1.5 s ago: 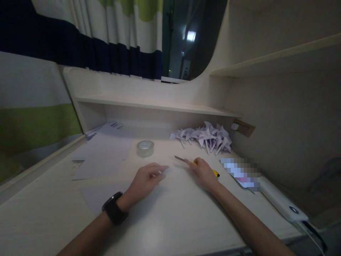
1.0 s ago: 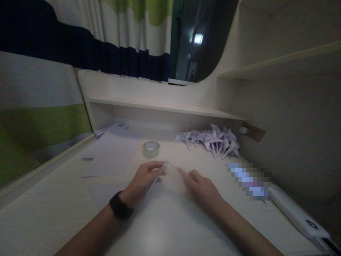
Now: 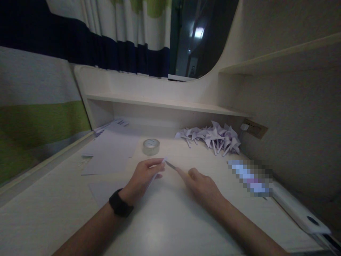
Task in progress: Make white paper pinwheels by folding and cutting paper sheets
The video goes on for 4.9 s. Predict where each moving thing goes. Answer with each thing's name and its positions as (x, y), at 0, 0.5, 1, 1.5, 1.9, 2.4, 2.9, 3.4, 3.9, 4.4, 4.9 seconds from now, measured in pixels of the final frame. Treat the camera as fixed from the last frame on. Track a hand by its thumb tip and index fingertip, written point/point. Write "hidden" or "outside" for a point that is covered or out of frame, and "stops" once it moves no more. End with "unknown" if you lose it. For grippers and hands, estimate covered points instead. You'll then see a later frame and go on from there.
yellow utility knife: (190, 178) (191, 177) (190, 178) (195, 178) (190, 190) (196, 192) (194, 186) (201, 200) (230, 173) (228, 170) (189, 166)
thin rolled paper stick: (157, 173) (158, 170) (159, 167) (158, 168) (158, 165) (160, 166) (160, 166) (164, 165) (165, 165) (157, 162) (150, 160)
left hand: (166, 164)/(168, 161) (167, 164)/(167, 162) (164, 165)/(167, 164) (163, 165)/(166, 165) (163, 164)/(166, 163) (165, 167)/(168, 165) (165, 165)/(167, 163) (160, 169)/(170, 163) (161, 170)/(172, 164) (162, 161)/(162, 153) (158, 157)/(157, 152)
right hand: (192, 182)/(177, 168) (192, 181)/(177, 168) (188, 183)/(176, 169) (191, 181)/(175, 169) (182, 179)/(173, 166) (186, 180)/(176, 168) (186, 183)/(176, 168) (196, 188)/(179, 181) (225, 163)/(225, 156) (223, 160)/(225, 152) (183, 168)/(174, 154)

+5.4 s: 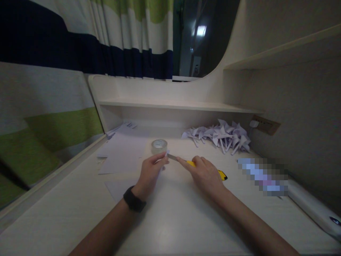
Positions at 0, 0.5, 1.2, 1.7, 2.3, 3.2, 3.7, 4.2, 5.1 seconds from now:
yellow utility knife: (196, 166) (196, 166) (194, 177) (192, 188) (200, 189) (205, 189) (208, 166) (210, 166) (220, 164)
thin rolled paper stick: (161, 164) (162, 163) (164, 159) (164, 156) (167, 159) (170, 162) (165, 169) (166, 165) (177, 163)
left hand: (169, 157)/(169, 153) (169, 157)/(168, 153) (168, 159)/(171, 153) (167, 158)/(171, 151) (172, 159)/(174, 156) (174, 161)/(177, 158) (171, 157)/(175, 159) (172, 162)/(172, 159) (179, 165)/(179, 164)
right hand: (195, 168)/(178, 157) (195, 168)/(178, 157) (188, 174)/(180, 159) (185, 173)/(176, 161) (192, 175)/(181, 166) (192, 176)/(184, 163) (202, 166)/(189, 154) (202, 165)/(193, 153) (212, 162)/(207, 157)

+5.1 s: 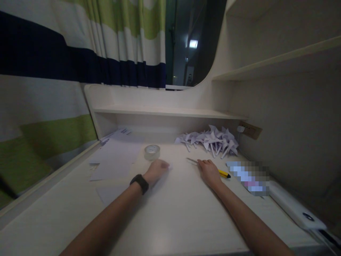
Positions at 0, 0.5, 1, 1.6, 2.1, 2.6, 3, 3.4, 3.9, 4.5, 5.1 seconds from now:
yellow utility knife: (208, 167) (212, 170) (216, 172) (213, 172) (214, 173) (211, 171) stops
thin rolled paper stick: (167, 167) (178, 157) (170, 160) stops
folded white paper square: (111, 193) (111, 193) (111, 193) (127, 199) (148, 192) (165, 185) (172, 187) (176, 181) (185, 172) (171, 189) (163, 167)
left hand: (170, 170)/(170, 169) (175, 161)/(178, 161) (141, 181)/(141, 175) (137, 200)/(135, 186) (150, 178)/(147, 180) (168, 173)/(165, 180) (170, 178)/(163, 186) (169, 178)/(159, 185) (162, 172)/(161, 176) (172, 180)/(165, 188) (162, 163)/(164, 167)
right hand: (201, 166)/(198, 161) (205, 164)/(204, 166) (206, 163)/(205, 164) (203, 165)/(202, 162) (194, 163)/(193, 161) (175, 165)/(177, 168) (179, 163)/(182, 167) (185, 157)/(188, 163) (195, 152)/(198, 156) (181, 161)/(184, 164) (175, 167)/(177, 174)

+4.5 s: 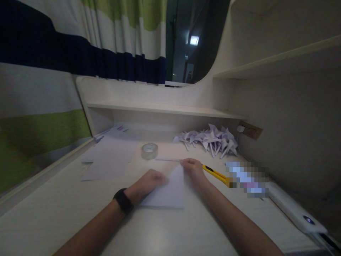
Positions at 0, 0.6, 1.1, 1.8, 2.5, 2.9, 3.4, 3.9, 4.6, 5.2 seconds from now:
folded white paper square: (169, 191) (161, 167) (165, 164) (167, 166) (166, 170) (163, 175) (167, 173) (171, 177) (168, 169) (167, 168)
left hand: (171, 181)/(163, 190) (160, 163)/(162, 167) (165, 168)/(159, 159) (165, 165)/(165, 162) (159, 164)/(161, 161) (155, 168)/(156, 169) (156, 173)/(160, 170) (157, 174)/(161, 171) (158, 164)/(160, 167) (156, 162)/(156, 163)
right hand: (181, 161)/(183, 164) (174, 167)/(175, 175) (174, 165)/(175, 171) (174, 165)/(180, 172) (177, 168)/(177, 169) (179, 174)/(178, 174) (183, 175)/(178, 165) (184, 177)/(178, 169) (182, 175)/(179, 164) (180, 178)/(175, 162)

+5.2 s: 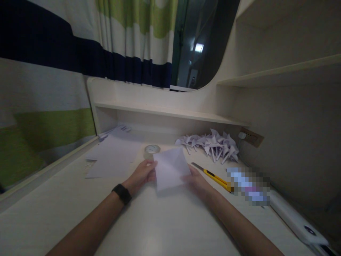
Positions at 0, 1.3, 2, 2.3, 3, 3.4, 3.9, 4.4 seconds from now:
folded white paper square: (172, 169) (175, 178) (180, 176) (181, 176) (182, 174) (182, 175) (181, 176) (181, 177)
left hand: (159, 163)/(158, 165) (173, 176)/(170, 165) (170, 172)/(170, 170) (170, 173)/(170, 168) (169, 171)/(170, 167) stops
right hand: (182, 181)/(177, 165) (175, 178)/(174, 172) (177, 173)/(179, 168) stops

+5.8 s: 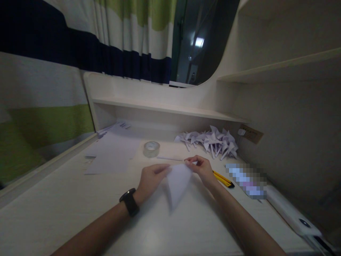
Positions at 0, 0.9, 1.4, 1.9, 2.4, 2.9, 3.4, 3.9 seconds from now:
folded white paper square: (178, 181) (176, 178) (180, 177) (178, 178) (179, 167) (180, 163) (183, 166) (182, 168)
left hand: (170, 169)/(171, 167) (168, 167)/(170, 165) (168, 168)/(170, 167) (167, 168)/(168, 166) (167, 160)/(166, 156) (183, 145)/(181, 147) (185, 148)/(184, 153) (186, 149)/(183, 154)
right hand: (186, 162)/(190, 164) (189, 160)/(191, 152) (191, 158)/(191, 159) (191, 156)/(192, 161) (182, 141)/(185, 144) (182, 137)/(184, 140) stops

